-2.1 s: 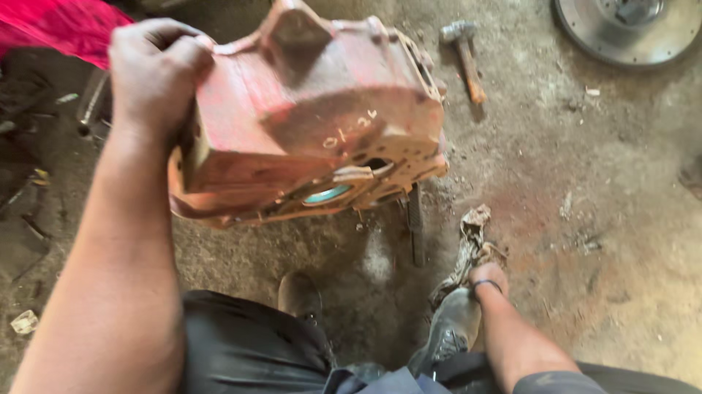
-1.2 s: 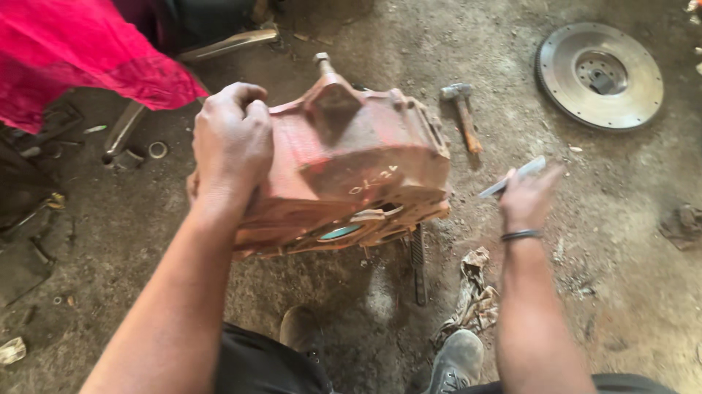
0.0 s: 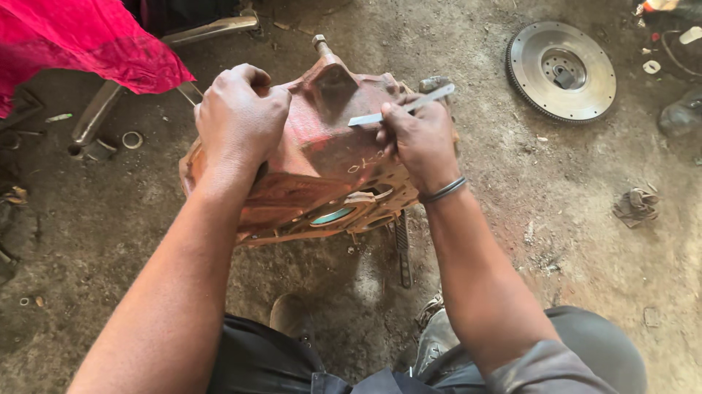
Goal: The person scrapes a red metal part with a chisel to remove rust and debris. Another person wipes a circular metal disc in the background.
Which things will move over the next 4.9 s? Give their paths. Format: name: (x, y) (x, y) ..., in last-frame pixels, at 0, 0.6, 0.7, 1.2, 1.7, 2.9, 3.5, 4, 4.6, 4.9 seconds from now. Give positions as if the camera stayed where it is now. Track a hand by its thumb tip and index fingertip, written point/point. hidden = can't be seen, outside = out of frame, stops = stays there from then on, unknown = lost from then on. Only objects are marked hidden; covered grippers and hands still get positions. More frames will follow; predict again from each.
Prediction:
red cast metal housing: (318, 153) (318, 157) (321, 156) (321, 139) (325, 141) (324, 157) (325, 153) (327, 157) (315, 154) (314, 145)
thin flat metal scraper blade: (403, 107) (430, 98) (426, 82) (434, 75) (434, 82) (397, 84) (365, 120) (417, 90) (415, 129) (411, 120)
left hand: (275, 89)/(267, 82) (276, 94)/(267, 88) (275, 93)/(267, 86) (271, 91)/(263, 84) (295, 108)/(263, 96) (305, 116)/(275, 105) (303, 110)/(272, 98) (299, 106)/(254, 102) (323, 154)/(267, 88) (322, 143)/(276, 91)
right hand: (392, 106)/(389, 116) (410, 94)/(407, 108) (401, 93)/(398, 104) (413, 73)/(405, 81) (413, 81)/(407, 91) (382, 105)/(381, 117) (384, 108)/(381, 121) (383, 109)/(381, 106) (388, 119)/(377, 118) (386, 114)/(379, 111)

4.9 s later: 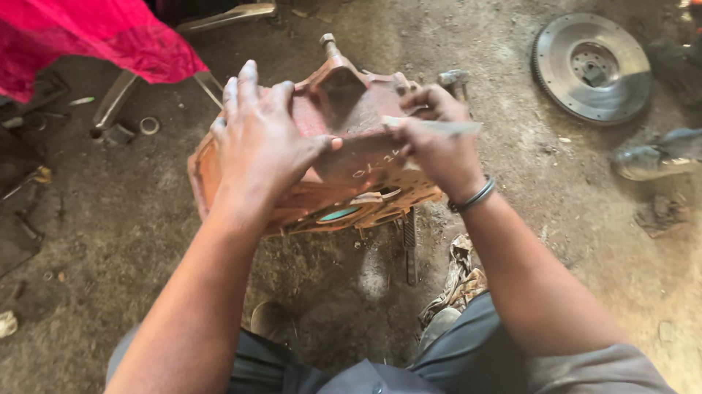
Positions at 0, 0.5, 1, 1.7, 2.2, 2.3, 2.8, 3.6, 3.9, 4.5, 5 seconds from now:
thin flat metal scraper blade: (432, 127) (429, 124) (444, 111) (401, 130) (439, 117) (415, 130) (449, 153) (385, 175) (402, 171) (416, 160) (419, 160)
left hand: (336, 146)/(291, 87) (311, 127)/(287, 100) (312, 124)/(289, 105) (292, 110)/(290, 92) (291, 114)/(289, 96) (288, 112)/(290, 92) (283, 113)/(287, 89) (276, 99)/(284, 92) (276, 100)/(285, 94) stops
right hand: (405, 118)/(398, 115) (407, 113)/(396, 112) (422, 101)/(425, 107) (384, 121)/(380, 127) (407, 114)/(401, 122) (394, 126)/(390, 139) (415, 133)/(405, 145) (376, 156)/(378, 167) (387, 146)/(385, 154) (398, 138)/(394, 148) (402, 139)/(398, 149)

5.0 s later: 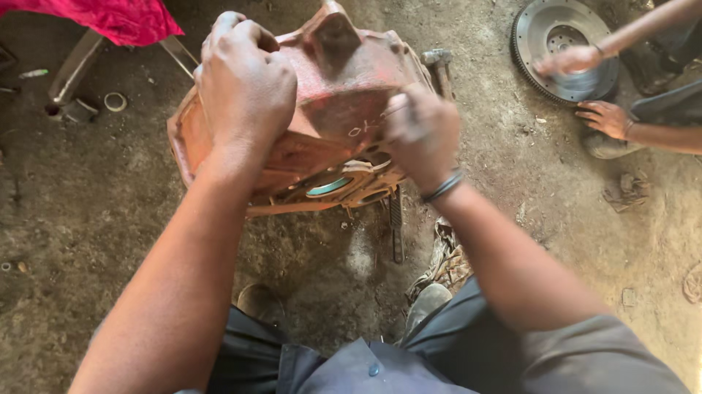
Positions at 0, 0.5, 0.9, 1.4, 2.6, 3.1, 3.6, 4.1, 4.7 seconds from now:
thin flat metal scraper blade: (410, 115) (336, 151) (331, 164) (398, 112) (340, 168) (366, 154) (379, 142) (363, 135) (354, 149)
left hand: (266, 53)/(271, 52) (261, 52)/(270, 54) (265, 53)/(269, 55) (264, 54)/(269, 55) (264, 45)/(271, 44) (264, 45)/(268, 41) (262, 45)/(267, 43) (261, 39)/(265, 34) (262, 48)/(267, 49)
right hand: (392, 93)/(388, 106) (343, 120)/(340, 125) (329, 126)/(332, 136) (375, 96)/(375, 111) (348, 132)/(345, 145) (353, 127)/(357, 141) (370, 110)/(371, 123) (353, 118)/(353, 129) (348, 121)/(351, 130)

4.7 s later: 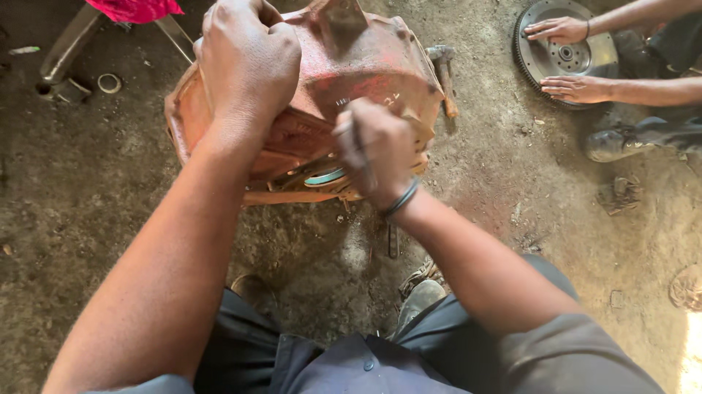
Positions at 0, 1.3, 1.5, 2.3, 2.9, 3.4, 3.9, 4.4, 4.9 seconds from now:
thin flat metal scraper blade: (359, 140) (397, 114) (346, 124) (347, 114) (421, 89) (408, 97) (351, 124) (415, 98) (337, 119)
right hand: (355, 110)/(356, 121) (382, 88)/(379, 101) (332, 108)/(339, 118) (353, 83)/(351, 89) (391, 70)/(394, 74) (395, 75)/(392, 80) (353, 97)/(355, 100) (392, 71)/(388, 80) (342, 100)/(344, 98)

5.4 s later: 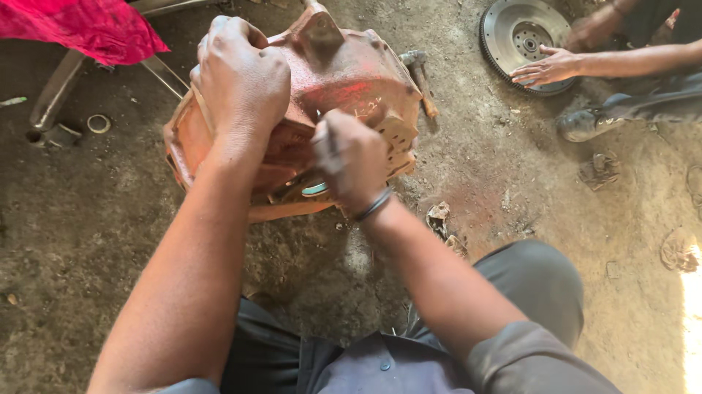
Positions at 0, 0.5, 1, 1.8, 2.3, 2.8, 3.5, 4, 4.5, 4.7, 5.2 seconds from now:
red cast metal housing: (294, 120) (295, 118) (296, 118) (294, 119) (296, 118) (304, 113) (312, 111) stops
thin flat metal scraper blade: (331, 144) (386, 143) (381, 137) (363, 117) (359, 117) (411, 107) (429, 109) (406, 117) (433, 118) (426, 113) (420, 116)
left hand: (259, 50)/(261, 49) (257, 50)/(259, 49) (255, 52)/(256, 51) (254, 44)/(254, 48) (257, 43)/(255, 41) (260, 41)/(258, 40) (255, 40)/(253, 40) stops
right hand: (331, 122)/(330, 131) (376, 109)/(376, 121) (370, 114)/(370, 125) (338, 95)/(337, 104) (352, 103)/(355, 110) (400, 92)/(395, 94) (410, 97)/(403, 111) (395, 104)/(392, 114) (408, 100)/(403, 109) (410, 98)/(403, 109) (408, 103)/(407, 115)

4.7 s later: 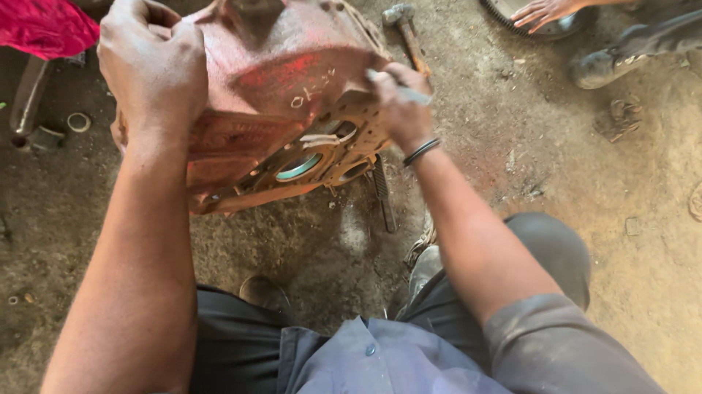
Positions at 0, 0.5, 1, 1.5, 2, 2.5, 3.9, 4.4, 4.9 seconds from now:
thin flat metal scraper blade: (399, 88) (392, 93) (397, 103) (414, 102) (388, 95) (406, 104) (408, 117) (400, 112) (381, 103)
left hand: (176, 31)/(177, 28) (177, 33)/(180, 27) (174, 39)/(175, 34) (165, 42)/(170, 29) (165, 42)/(172, 29) (167, 40)/(172, 27) (166, 37)/(170, 25) (167, 36)/(170, 23) (172, 34)/(178, 29)
right hand: (379, 73)/(375, 86) (376, 79)/(378, 93) (377, 85)/(373, 98) (394, 83)/(387, 91) (379, 84)/(382, 78) (390, 80)/(389, 95) (396, 99)/(394, 96) (382, 91)/(381, 93) (367, 86)/(363, 90)

